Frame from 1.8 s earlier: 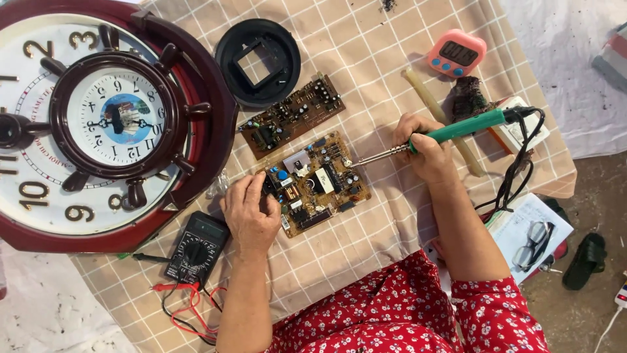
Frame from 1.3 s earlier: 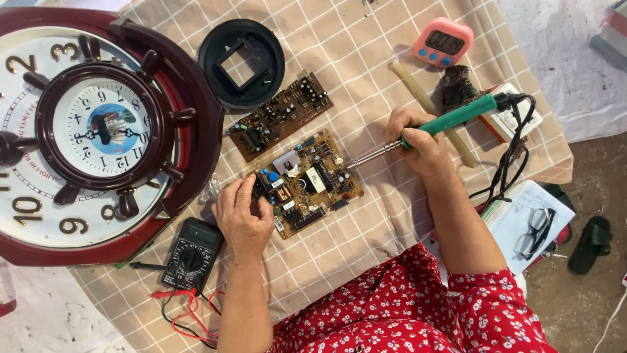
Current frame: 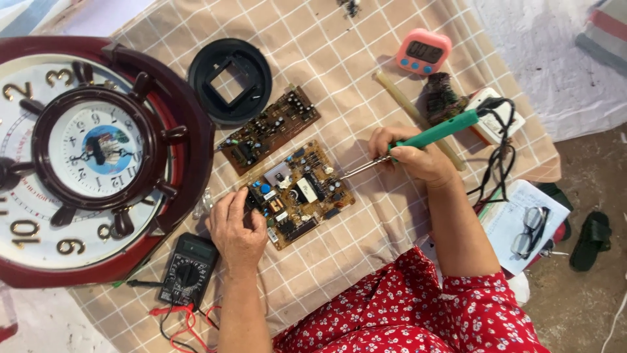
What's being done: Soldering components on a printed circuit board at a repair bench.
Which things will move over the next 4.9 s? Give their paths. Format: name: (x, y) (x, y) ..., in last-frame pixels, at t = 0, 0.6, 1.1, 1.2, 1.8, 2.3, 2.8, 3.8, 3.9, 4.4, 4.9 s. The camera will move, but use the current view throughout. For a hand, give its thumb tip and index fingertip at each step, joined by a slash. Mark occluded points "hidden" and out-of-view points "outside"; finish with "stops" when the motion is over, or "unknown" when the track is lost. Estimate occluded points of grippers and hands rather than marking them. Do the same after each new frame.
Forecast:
green-handled soldering iron: (419, 141) (424, 140) (421, 139) (418, 141) (417, 155) (416, 146) (412, 152) (420, 148) (421, 148) (410, 145) (408, 152)
left hand: (252, 210)/(247, 190) (257, 206)/(247, 190) (252, 204)/(241, 189) (252, 204)/(241, 189) (253, 204)/(242, 188) (253, 204)/(242, 188) (254, 205)/(242, 188) (254, 204)/(244, 188) (254, 204)/(244, 188) outside unknown
right hand: (390, 152)/(382, 157) (391, 146)/(383, 152) (395, 145)/(389, 149) (391, 146)/(385, 150) (386, 165)/(381, 164) (389, 154)/(386, 153) (387, 165)/(383, 168) (386, 158)/(387, 164) stops

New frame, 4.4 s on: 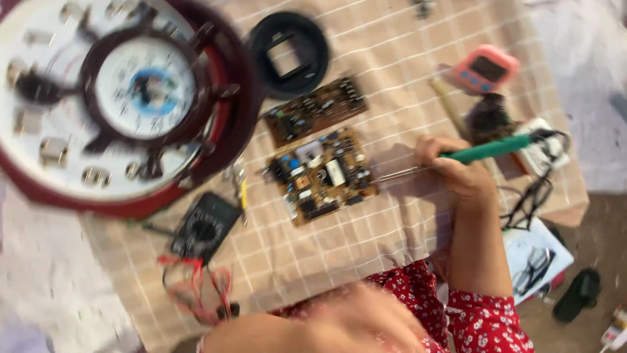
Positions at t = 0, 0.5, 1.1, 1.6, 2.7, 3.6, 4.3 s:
green-handled soldering iron: (462, 156) (458, 163) (447, 154) (442, 153) (445, 154) (434, 158) (433, 156)
right hand: (434, 160)/(434, 168) (434, 163)/(430, 167) (430, 151)/(420, 149) (425, 152)/(416, 150) (429, 149)/(428, 144) (418, 155)/(412, 148) (416, 159)/(409, 152)

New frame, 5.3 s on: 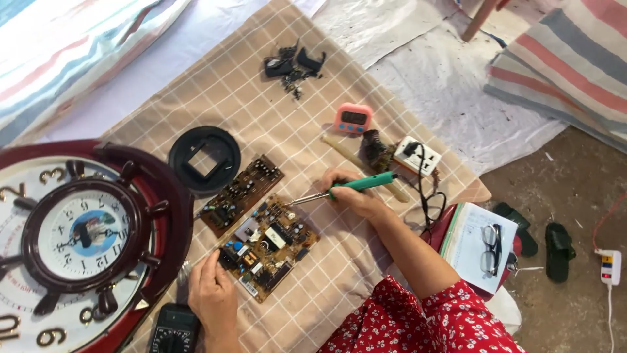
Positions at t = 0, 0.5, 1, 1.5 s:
green-handled soldering iron: (345, 188) (346, 188) (360, 180) (342, 187)
right hand: (335, 189)/(327, 189) (334, 191)/(326, 192) (351, 178)/(345, 174) (330, 186)/(328, 186)

